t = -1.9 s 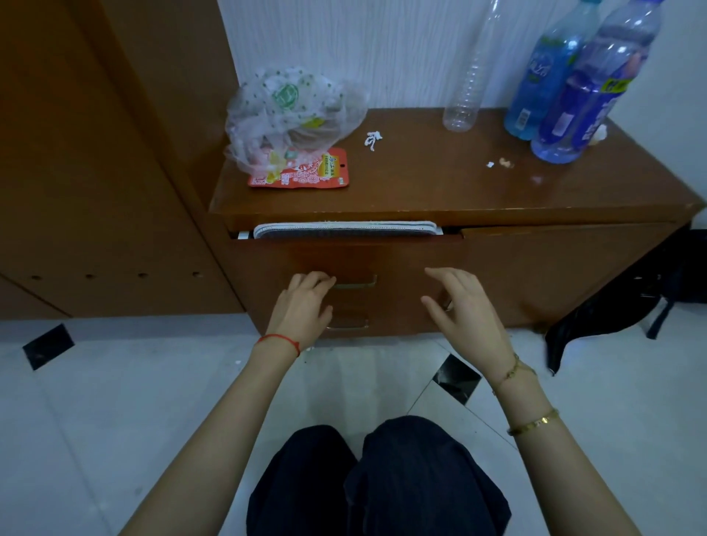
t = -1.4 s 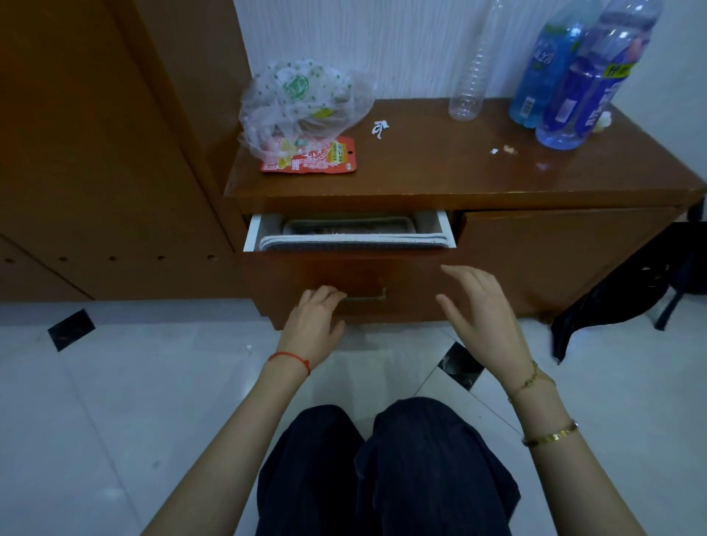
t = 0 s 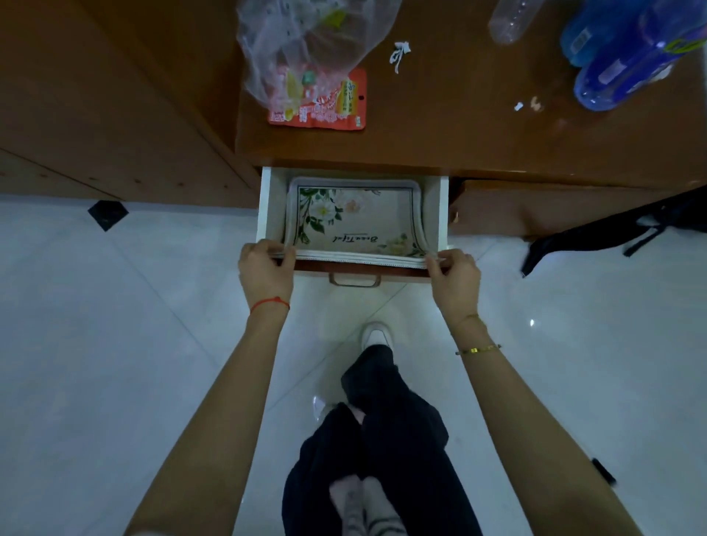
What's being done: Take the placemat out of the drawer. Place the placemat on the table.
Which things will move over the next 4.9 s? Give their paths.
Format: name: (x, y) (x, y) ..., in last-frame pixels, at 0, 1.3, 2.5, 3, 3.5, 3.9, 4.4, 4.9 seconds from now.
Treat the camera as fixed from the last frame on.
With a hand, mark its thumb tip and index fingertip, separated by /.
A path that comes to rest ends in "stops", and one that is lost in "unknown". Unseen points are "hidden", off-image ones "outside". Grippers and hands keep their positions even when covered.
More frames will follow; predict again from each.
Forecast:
white floral 'Beautiful' placemat: (353, 224) (355, 268) (354, 249) (366, 191) (427, 121) hidden hidden hidden
left hand: (290, 249)/(284, 250) (277, 314)/(268, 297) (289, 297)/(257, 268) (207, 336)/(146, 262) unknown
right hand: (430, 255)/(437, 259) (436, 319)/(441, 310) (427, 302)/(441, 278) (544, 329)/(578, 260) unknown

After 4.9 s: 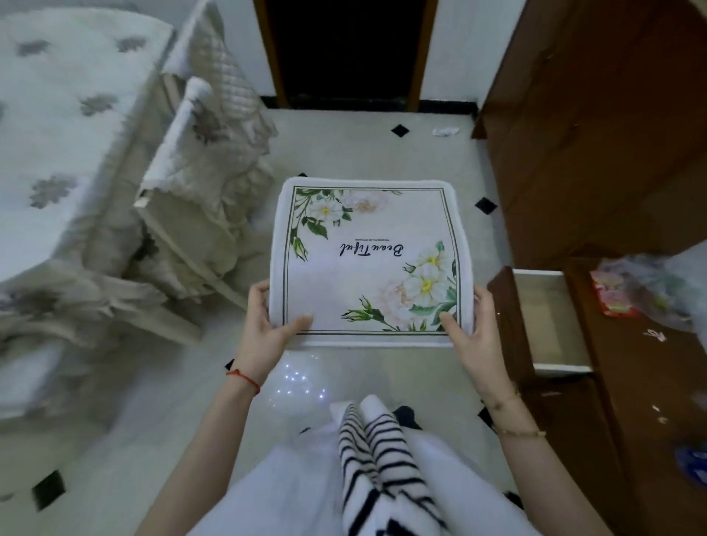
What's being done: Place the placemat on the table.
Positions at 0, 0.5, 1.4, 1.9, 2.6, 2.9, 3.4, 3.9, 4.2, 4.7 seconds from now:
white floral 'Beautiful' placemat: (371, 257) (193, 266) (195, 10) outside outside (81, 5) (98, 41) (98, 42) (99, 44) (99, 27)
left hand: (310, 317)/(283, 288) (134, 344)/(96, 318) (178, 66)/(144, 55) (140, 16)/(108, 8) (101, 4)/(75, 9) (97, 29)/(74, 38) (118, 61)/(100, 75) (101, 64)/(89, 75) (100, 67)/(87, 71) (98, 51)/(86, 47)
right hand: (443, 317)/(459, 286) (282, 307)/(292, 272) (262, 31)/(263, 7) outside outside (124, 1)/outside (137, 29)/(127, 25) (131, 30)/(126, 27) (129, 30)/(123, 26) (128, 16)/(122, 13)

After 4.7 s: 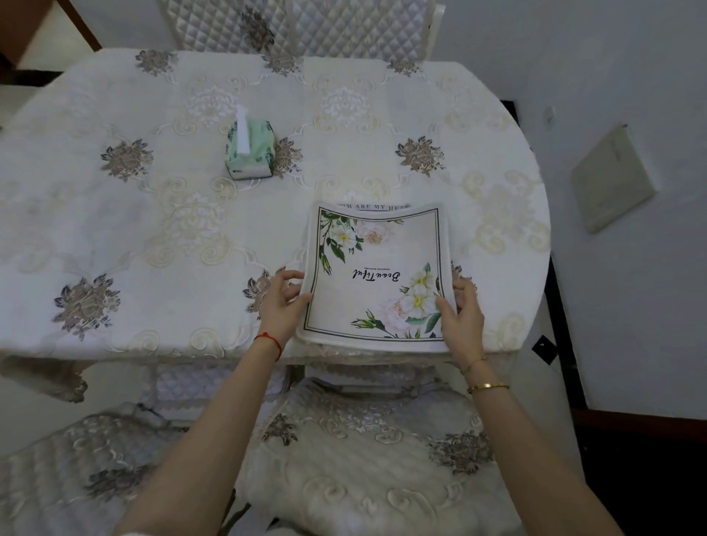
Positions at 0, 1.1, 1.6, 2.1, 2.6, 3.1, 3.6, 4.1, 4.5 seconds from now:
white floral 'Beautiful' placemat: (376, 276) (14, 472) outside outside outside (83, 235) (138, 238) stops
left hand: (309, 296)/(305, 281) outside outside outside outside outside (41, 259)/(41, 239) (45, 262)/(46, 237) (31, 237)/(29, 219)
right hand: (439, 302)/(445, 290) (130, 491)/(135, 473) outside outside (10, 281)/(20, 272) (105, 254)/(115, 248) (169, 257)/(179, 252) (173, 256)/(190, 249) (177, 248)/(201, 237)

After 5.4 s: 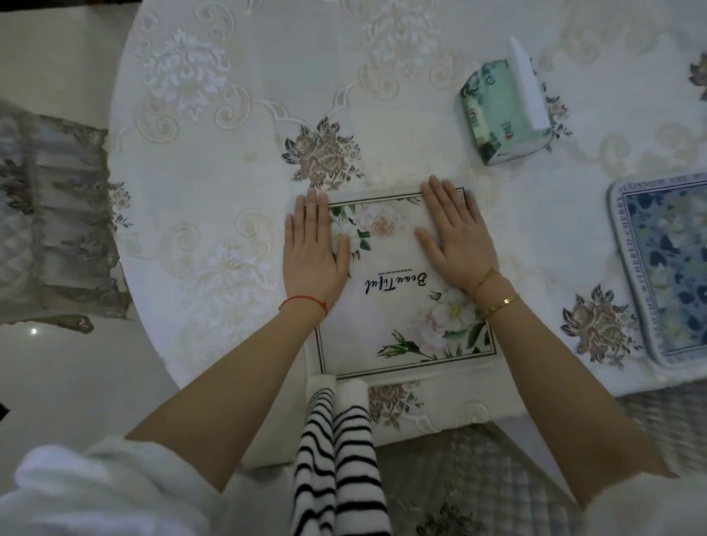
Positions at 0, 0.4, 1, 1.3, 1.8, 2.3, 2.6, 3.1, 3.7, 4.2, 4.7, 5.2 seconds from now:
left hand: (341, 234)/(316, 198) (353, 282)/(333, 242) (338, 330)/(312, 294) (368, 356)/(343, 319) (355, 351)/(317, 310) (358, 237)/(341, 197) (357, 239)/(333, 199) (380, 314)/(357, 269) (356, 339)/(324, 294) (369, 379)/(326, 331) (338, 398)/(326, 353) (229, 524)/(244, 475)
right hand: (421, 226)/(430, 186) (405, 264)/(417, 219) (454, 297)/(475, 259) (405, 340)/(425, 294) (452, 337)/(483, 290) (371, 232)/(379, 189) (414, 236)/(428, 191) (392, 299)/(399, 253) (434, 323)/(466, 278) (412, 368)/(442, 318) (462, 392)/(488, 361) outside

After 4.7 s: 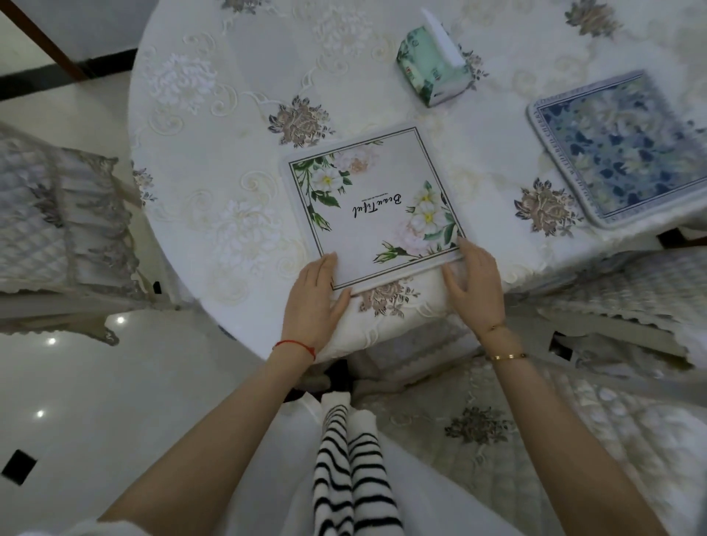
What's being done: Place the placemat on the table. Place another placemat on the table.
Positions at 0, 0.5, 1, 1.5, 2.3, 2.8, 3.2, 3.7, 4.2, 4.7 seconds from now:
blue floral placemat: (622, 146) (622, 146) (622, 146) (622, 146) (622, 146) (622, 146) (622, 146) (622, 146) (615, 150) (653, 152)
left hand: (347, 287)/(331, 256) (279, 358)/(284, 330) outside/(329, 508) outside outside outside outside (660, 184)/(631, 176) (603, 187)/(580, 187) (630, 195)/(617, 183)
right hand: (445, 266)/(461, 241) (443, 404)/(466, 377) outside outside outside outside outside outside (698, 161)/(696, 150) outside

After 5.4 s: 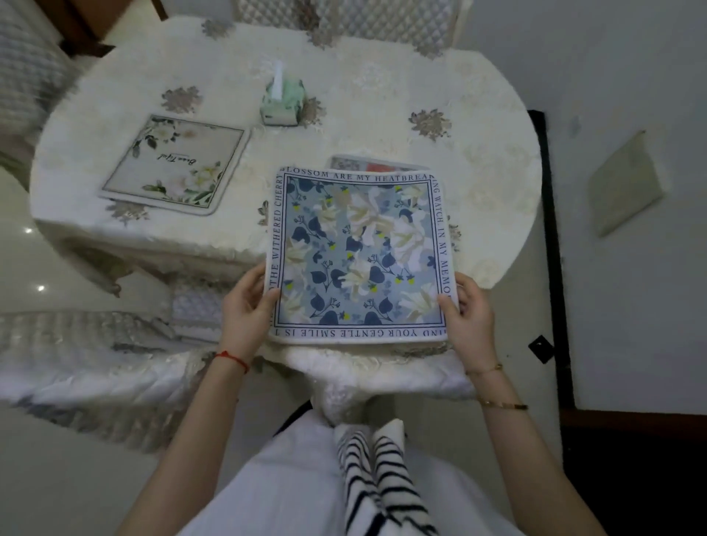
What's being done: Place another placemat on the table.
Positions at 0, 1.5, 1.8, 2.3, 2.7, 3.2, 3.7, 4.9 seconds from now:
blue floral placemat: (359, 254) outside outside outside outside outside outside (124, 85)
left hand: (277, 291)/(276, 266) outside outside outside outside outside outside (109, 38)/(123, 38)
right hand: (441, 298)/(445, 277) outside outside outside outside outside outside (67, 100)/(75, 105)

